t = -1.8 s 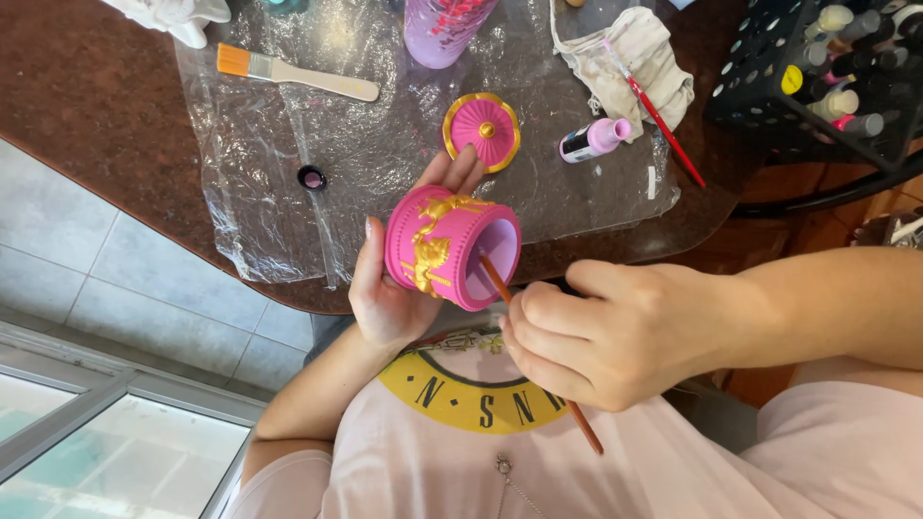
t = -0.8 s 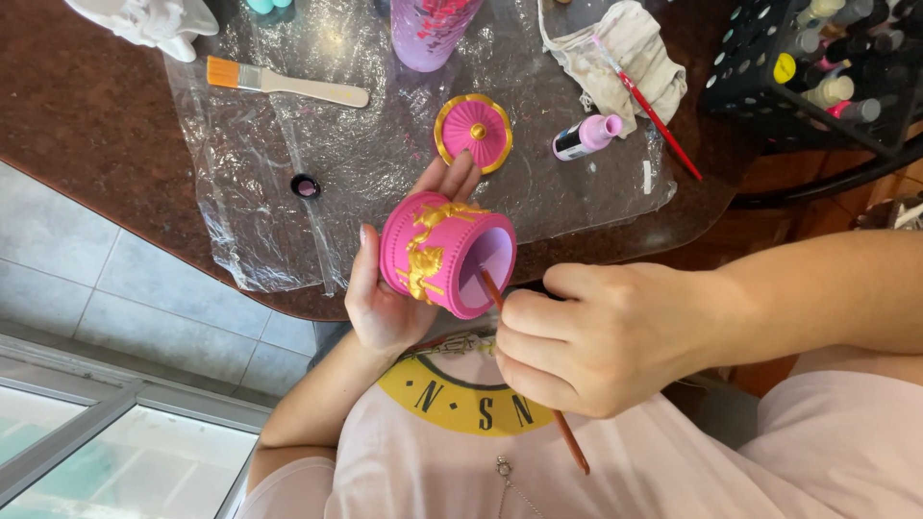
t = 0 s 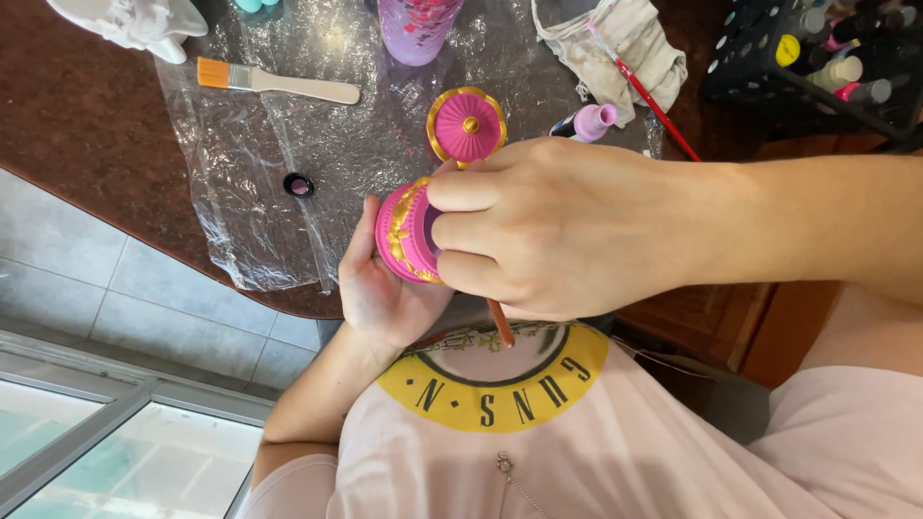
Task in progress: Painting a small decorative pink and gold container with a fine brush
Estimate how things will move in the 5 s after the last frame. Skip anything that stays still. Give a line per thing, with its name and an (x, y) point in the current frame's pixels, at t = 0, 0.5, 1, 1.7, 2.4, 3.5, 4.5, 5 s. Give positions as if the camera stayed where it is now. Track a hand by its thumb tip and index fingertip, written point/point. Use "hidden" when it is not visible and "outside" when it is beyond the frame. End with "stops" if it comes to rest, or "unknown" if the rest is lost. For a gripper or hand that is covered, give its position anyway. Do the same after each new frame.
pink and gold carousel container: (415, 231) (410, 230) (442, 269) (445, 263) (448, 265) (450, 252) (433, 251) (456, 253)
fine paintbrush with orange-brown handle: (495, 310) (503, 331) (769, 299) (568, 312) (596, 327) (599, 302) (654, 340) (537, 291)
left hand: (374, 196)/(453, 168) (370, 193)/(454, 161) (362, 232)/(457, 171) (369, 229)/(456, 171) (372, 230)/(459, 171) (374, 219)/(453, 161) (410, 191)/(490, 173) (417, 193)/(505, 181)
right hand: (450, 257)/(474, 256) (460, 261)/(484, 255) (887, 319)/(847, 317) (537, 316)/(527, 295) (566, 329)/(543, 300) (570, 306)/(551, 286) (677, 363)/(650, 340) (554, 303)/(519, 286)

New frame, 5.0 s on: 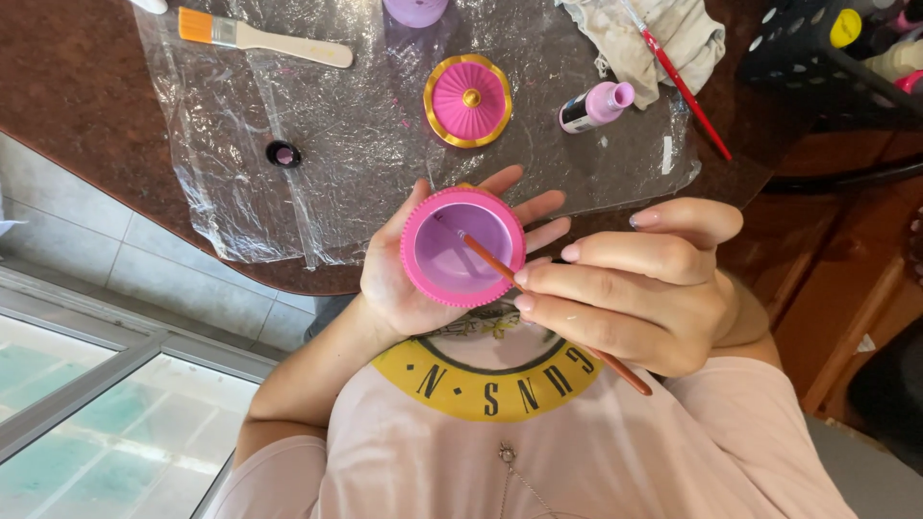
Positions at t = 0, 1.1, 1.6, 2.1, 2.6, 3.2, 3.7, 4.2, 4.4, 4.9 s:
pink and gold carousel container: (461, 247) (470, 248) (473, 247) (475, 241) (470, 250) (474, 268) stops
fine paintbrush with orange-brown handle: (541, 298) (552, 319) (582, 335) (551, 322) (556, 337) (541, 354) (537, 353) (547, 364) (544, 357) (566, 361)
left hand: (423, 182)/(518, 171) (428, 179)/(521, 170) (427, 180)/(524, 169) (411, 180)/(506, 159) (404, 186)/(500, 161) (411, 200)/(516, 173) (409, 197)/(513, 174) stops
right hand: (558, 314)/(522, 291) (584, 325)/(529, 317) (669, 353)/(579, 341) (581, 333)/(542, 325) (568, 350)/(556, 341) (581, 370)/(532, 359) (571, 374)/(524, 357) (566, 373)/(528, 364) (568, 362)/(527, 355) (582, 383)/(545, 356)

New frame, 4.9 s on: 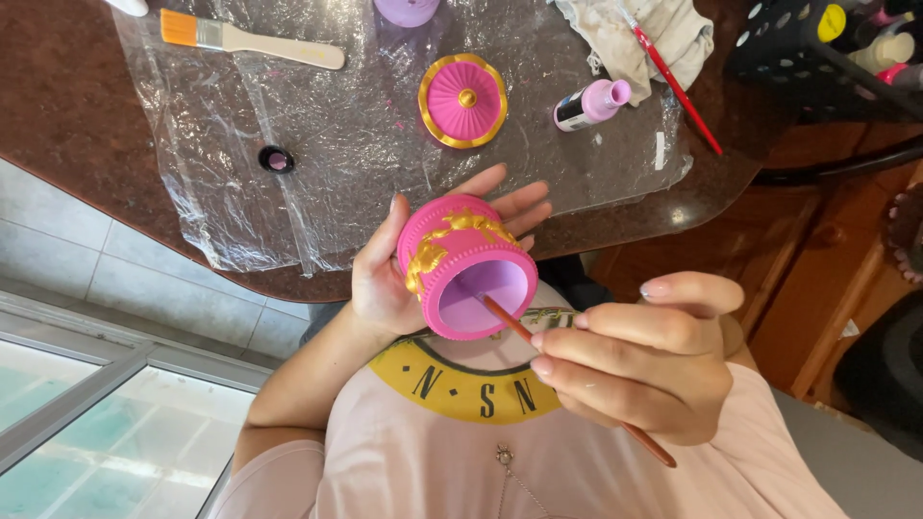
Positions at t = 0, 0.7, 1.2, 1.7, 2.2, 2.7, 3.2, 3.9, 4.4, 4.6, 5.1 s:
pink and gold carousel container: (466, 267) (469, 265) (468, 260) (466, 258) (467, 253) (470, 256) (467, 254) (457, 244) (467, 253) (465, 253) (453, 245)
fine paintbrush with orange-brown handle: (562, 365) (571, 348) (566, 331) (571, 357) (576, 338) (563, 335) (556, 342) (777, 323) (561, 335) (551, 350) (647, 385)
left hand: (401, 197)/(502, 170) (402, 198)/(502, 170) (397, 194)/(499, 163) (392, 196)/(492, 159) (392, 198)/(485, 154) (388, 212)/(474, 154) (385, 215)/(470, 152) (376, 202)/(457, 144) (381, 224)/(456, 149) (380, 225)/(455, 151) (370, 202)/(456, 145)
right hand: (580, 388)/(541, 359) (579, 364)/(552, 345) (578, 337)/(549, 326) (574, 358)/(550, 352) (580, 342)/(559, 337) (573, 340)/(548, 331) (558, 356)/(537, 337) (878, 383)/(846, 356) (552, 361)/(546, 324) (533, 371)/(541, 340) (728, 490)/(681, 417)

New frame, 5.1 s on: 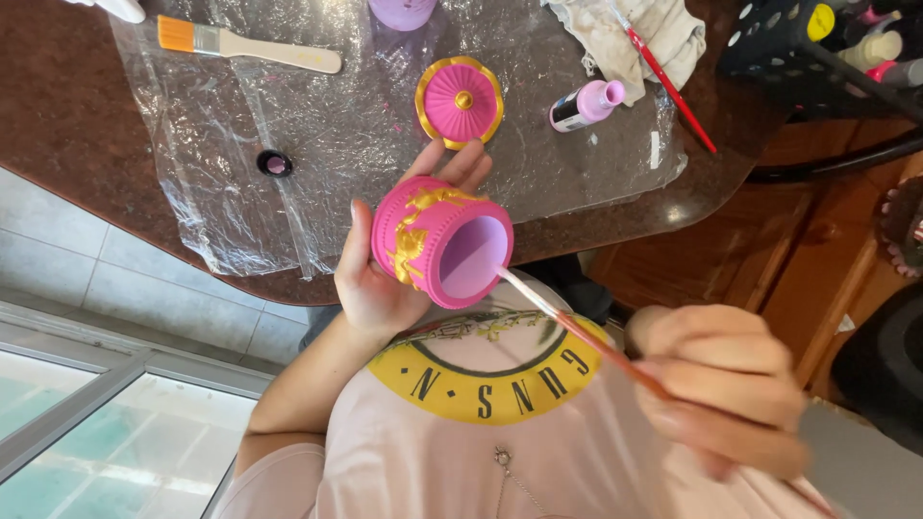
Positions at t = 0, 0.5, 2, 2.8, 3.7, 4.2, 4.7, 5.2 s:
pink and gold carousel container: (441, 242) (403, 280) (258, 214) (187, 144) (254, 138) (269, 131) (239, 124) (239, 125)
fine paintbrush with orange-brown handle: (635, 373) (774, 293) (647, 206) outside (375, 77) (358, 50) (326, 22) (323, 5)
left hand: (358, 202)/(441, 143) (376, 199)/(477, 186) (189, 200)/(260, 127) (137, 149)/(177, 78) (180, 126)/(234, 66) (191, 123)/(244, 93) (114, 150)/(229, 74) (70, 143)/(217, 72)
right hand: (714, 473)/(668, 404) (767, 271)/(861, 353) (677, 215)/(684, 208) (341, 87)/(303, 40) (349, 84)/(330, 94) (324, 50)/(319, 81) (285, 38)/(286, 65) (285, 15)/(282, 47)

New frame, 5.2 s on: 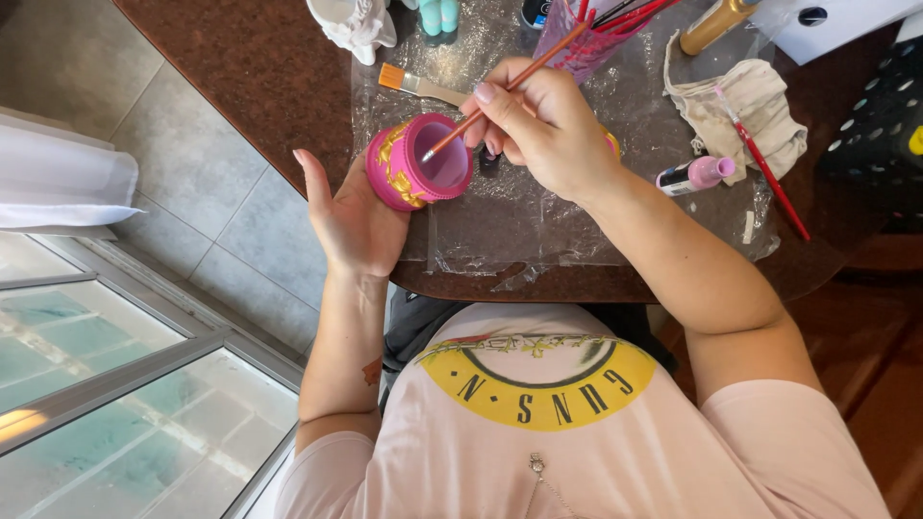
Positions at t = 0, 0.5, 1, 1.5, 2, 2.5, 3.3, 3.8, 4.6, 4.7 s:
pink lid with gold rim and knob: (611, 144) (611, 144) (611, 144) (611, 144) (611, 144) (611, 144) (617, 180) (616, 179) (611, 221) (610, 242)
fine paintbrush with orange-brown handle: (506, 89) (510, 103) (762, 310) (832, 364) (829, 369) (826, 375) (813, 374) (809, 372) (794, 364) (793, 364)
left hand: (298, 153)/(403, 121) (307, 141)/(399, 118) (309, 52)/(398, 102) (297, 94)/(345, 85) (471, 309)/(462, 265) (561, 249)/(589, 191) (574, 236)/(629, 136) (574, 238)/(626, 136) (576, 302)/(611, 198) (573, 323)/(611, 221)
right hand: (479, 92)/(465, 112) (483, 102)/(473, 116) (750, 299)/(717, 282) (844, 362)/(821, 351) (851, 372)/(818, 363) (842, 371)/(813, 368) (829, 370)/(797, 362) (822, 369)/(793, 361) (806, 358)/(779, 355) (804, 357)/(778, 354)

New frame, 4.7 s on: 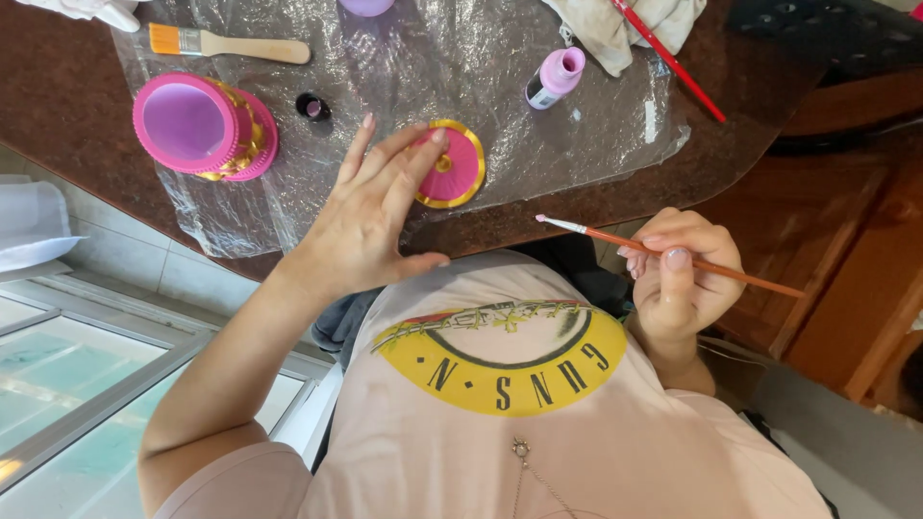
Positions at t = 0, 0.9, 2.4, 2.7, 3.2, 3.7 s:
pink lid with gold rim and knob: (444, 164) (427, 201) (442, 237) (444, 239) (447, 237) (451, 246)
left hand: (453, 262)/(437, 139) (439, 249)/(415, 189) (438, 258)/(415, 230) (435, 252)/(407, 225) (443, 247)/(407, 204) (435, 273)/(389, 238)

